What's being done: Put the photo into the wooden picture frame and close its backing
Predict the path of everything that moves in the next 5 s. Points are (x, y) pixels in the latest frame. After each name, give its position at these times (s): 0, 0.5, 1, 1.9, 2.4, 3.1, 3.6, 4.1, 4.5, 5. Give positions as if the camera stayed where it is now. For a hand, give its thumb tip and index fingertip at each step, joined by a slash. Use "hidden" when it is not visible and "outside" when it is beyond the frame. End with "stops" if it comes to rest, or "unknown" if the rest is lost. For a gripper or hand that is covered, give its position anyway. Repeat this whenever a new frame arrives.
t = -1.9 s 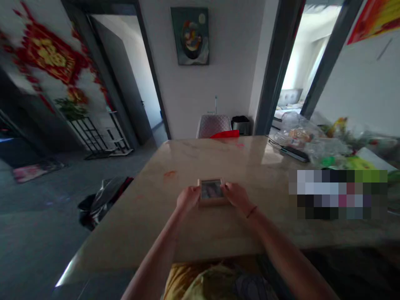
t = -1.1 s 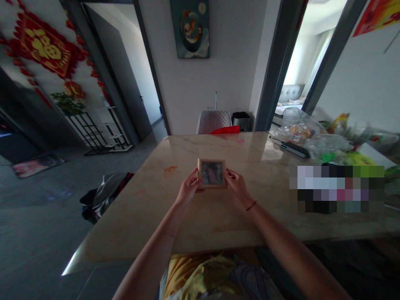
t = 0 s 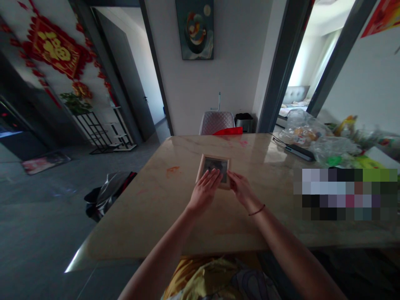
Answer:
wooden picture frame: (214, 171) (210, 171) (214, 171) (215, 179) (208, 178) (209, 178) (209, 179) (213, 185) (213, 196) (214, 197)
brown frame backing board: hidden hidden (216, 171) (215, 179) (208, 180) (208, 180) (208, 180) (211, 186) (211, 196) (213, 197)
left hand: (217, 187)/(225, 177) (212, 186)/(219, 176) (212, 179)/(210, 174) (203, 171)/(211, 172) (196, 171)/(205, 170) (196, 172)/(205, 171) (198, 173)/(205, 173) (203, 174)/(209, 179) (208, 178)/(213, 183) (209, 179)/(215, 186)
right hand: (227, 171)/(226, 177) (233, 166)/(225, 172) (223, 176)/(218, 172) (228, 170)/(229, 158) (207, 196)/(211, 173) (205, 197)/(210, 173) (206, 195)/(210, 173) (214, 194)/(206, 184) (214, 200)/(207, 193) (216, 202)/(208, 196)

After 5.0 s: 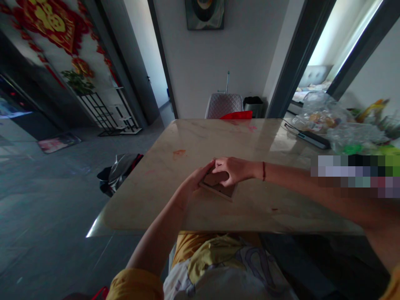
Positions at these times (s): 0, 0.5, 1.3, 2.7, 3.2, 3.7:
wooden picture frame: (219, 180) (219, 179) (218, 178) (217, 177) (216, 172) (210, 164)
brown frame backing board: (219, 179) (221, 174) (251, 149) (246, 160) (249, 159) (249, 159)
small photo: hidden hidden (219, 177) (218, 177) (216, 172) (211, 164)
right hand: (222, 184)/(213, 178) (225, 179)/(216, 174) (253, 143)/(247, 145) (247, 158)/(255, 156) (234, 155)/(235, 151) (216, 166)/(216, 159)

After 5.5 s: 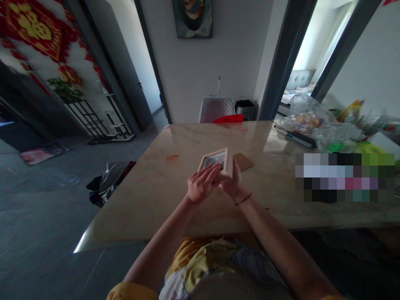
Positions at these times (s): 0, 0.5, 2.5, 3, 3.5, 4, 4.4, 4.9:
wooden picture frame: (216, 164) (217, 168) hidden (205, 165) stops
small photo: (215, 161) (217, 165) hidden (208, 167) (208, 166) (206, 165) stops
right hand: (230, 157)/(218, 160) (232, 154)/(213, 159) (224, 155)/(212, 158) (216, 163)/(217, 160) (207, 171)/(211, 171) (203, 178)/(207, 176) (205, 178)/(210, 175) (206, 179)/(216, 174)

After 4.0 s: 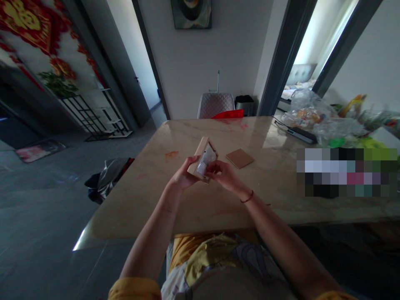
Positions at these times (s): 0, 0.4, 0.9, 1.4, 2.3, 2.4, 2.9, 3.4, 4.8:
wooden picture frame: (203, 160) (203, 160) (202, 160) (201, 159) (203, 160) (203, 160) (198, 158) stops
small photo: (206, 161) (206, 160) (205, 160) (203, 159) (205, 160) (205, 160) (201, 158) (199, 157) (198, 157)
left hand: (195, 157)/(207, 159) (193, 156)/(206, 159) (192, 155)/(205, 160) (189, 152)/(205, 157) (193, 154)/(208, 158) (192, 153)/(208, 158) (186, 151)/(205, 155) (183, 150)/(202, 153) (181, 156)/(202, 156)
right hand: (203, 175)/(207, 172) (205, 174)/(211, 172) (206, 175)/(217, 170) (207, 172)/(214, 172) (205, 167)/(208, 168) (206, 166)/(208, 168) (204, 174)/(207, 173) (206, 172)/(209, 174) (209, 169)/(210, 171)

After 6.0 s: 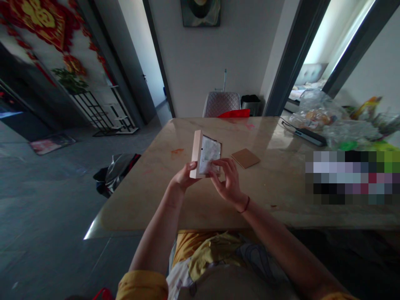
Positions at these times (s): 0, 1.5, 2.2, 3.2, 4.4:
wooden picture frame: (206, 155) (216, 156) (216, 165) (215, 167) (215, 160)
small photo: (209, 155) (220, 155) (218, 166) (219, 171) (219, 160)
left hand: (195, 163)/(212, 161) (206, 158)/(220, 166) (205, 157)/(220, 168) (209, 174)/(215, 168) (208, 161)/(219, 167)
right hand: (209, 174)/(211, 166) (219, 173)/(215, 173) (223, 147)/(221, 147) (211, 174)/(213, 174) (216, 176)/(220, 182)

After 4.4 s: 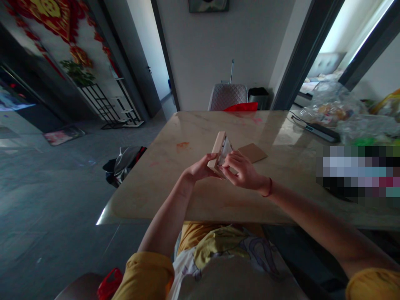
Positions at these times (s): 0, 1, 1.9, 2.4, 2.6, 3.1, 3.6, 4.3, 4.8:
wooden picture frame: (221, 153) (222, 158) (227, 171) (234, 176) (230, 174) (218, 155) (216, 157) (217, 162) (219, 163)
small photo: (226, 153) (227, 160) (234, 172) (233, 148) (232, 140) (242, 147) (240, 155) (240, 155) (226, 161)
left hand: (214, 154)/(225, 160) (215, 153)/(227, 162) (213, 149)/(232, 161) (221, 155)/(245, 174) (218, 153)/(243, 169) (207, 146)/(226, 155) (211, 152)/(219, 157) (204, 159)/(203, 160) (219, 146)/(220, 152)
right hand: (222, 169)/(226, 175) (223, 167)/(220, 168) (213, 160)/(211, 160) (217, 132)/(217, 134) (223, 120)/(224, 120) (246, 128)/(248, 135) (246, 138)/(247, 145) (246, 140)/(249, 145) (234, 143)/(239, 146)

